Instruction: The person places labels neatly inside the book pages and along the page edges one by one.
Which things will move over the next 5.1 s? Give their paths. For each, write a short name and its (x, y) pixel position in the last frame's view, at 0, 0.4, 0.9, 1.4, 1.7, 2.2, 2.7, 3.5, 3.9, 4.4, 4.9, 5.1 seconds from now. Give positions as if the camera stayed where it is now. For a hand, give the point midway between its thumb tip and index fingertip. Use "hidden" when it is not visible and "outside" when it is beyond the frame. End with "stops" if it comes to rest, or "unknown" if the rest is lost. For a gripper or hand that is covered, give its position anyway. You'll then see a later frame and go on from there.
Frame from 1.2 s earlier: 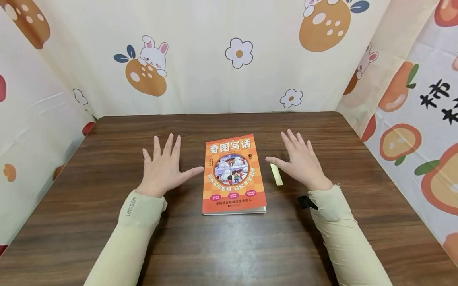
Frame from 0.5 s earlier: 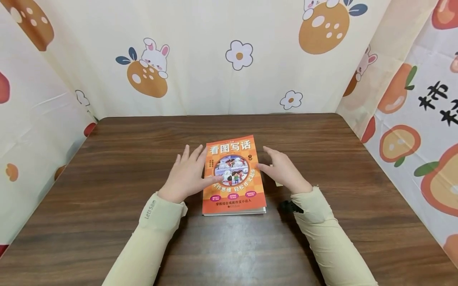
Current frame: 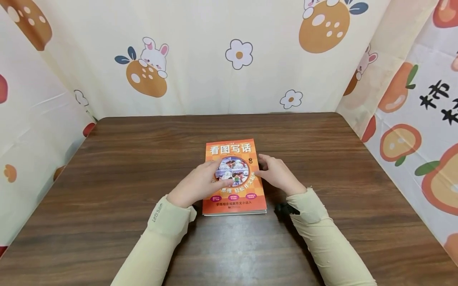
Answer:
orange workbook: (233, 176) (234, 177) (233, 177) (233, 176) (233, 175) (232, 174) (229, 173) (229, 175) (222, 172) (212, 172) stops
left hand: (228, 172) (229, 176) (230, 177) (231, 178) (231, 178) (231, 176) (235, 168) (222, 158) (197, 153) (168, 161) (156, 175) (152, 179)
right hand: (257, 163) (257, 165) (256, 165) (256, 161) (258, 157) (255, 156) (243, 157) (225, 173) (212, 190) (200, 212) (197, 214) (197, 215)

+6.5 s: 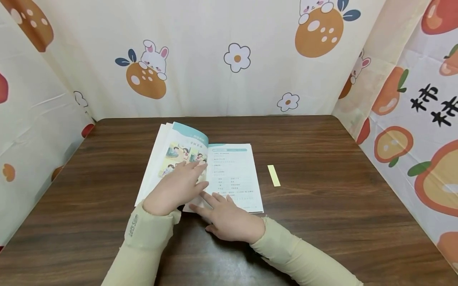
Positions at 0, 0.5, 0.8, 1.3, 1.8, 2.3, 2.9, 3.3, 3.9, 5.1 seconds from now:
right hand: (197, 220) (200, 217) (218, 203) (249, 179) (271, 179) (275, 180) (275, 180) (274, 180) (272, 183) (275, 184)

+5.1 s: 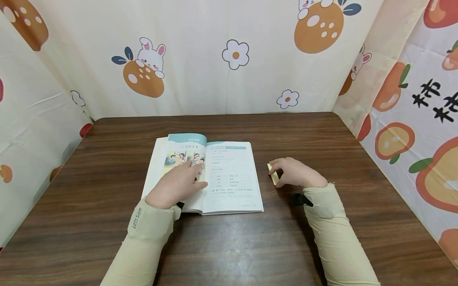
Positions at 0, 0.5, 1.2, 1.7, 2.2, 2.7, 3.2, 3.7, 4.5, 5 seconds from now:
right hand: (275, 182) (273, 180) (274, 179) (275, 182) (277, 178) (276, 173) (273, 171) (272, 171) (276, 167) (278, 167)

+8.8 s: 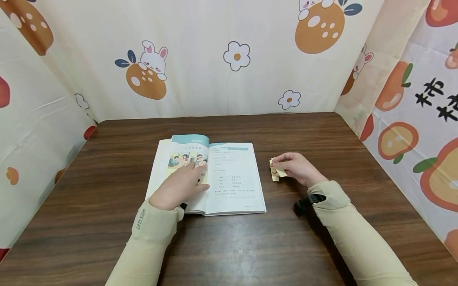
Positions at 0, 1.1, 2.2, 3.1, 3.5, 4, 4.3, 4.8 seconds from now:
yellow sticky label: (279, 169) (257, 161) (256, 160) (260, 158) (262, 159) stops
right hand: (273, 164) (255, 158) (254, 159) (262, 155) (272, 158) (272, 171) (273, 177) (276, 181)

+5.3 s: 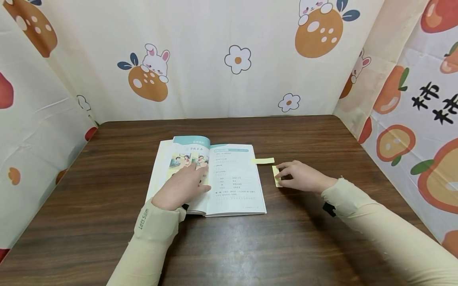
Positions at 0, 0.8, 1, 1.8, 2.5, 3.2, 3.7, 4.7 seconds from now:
right hand: (279, 182) (277, 174) (277, 173) (281, 174) (279, 176) (278, 173) (279, 171) (280, 175)

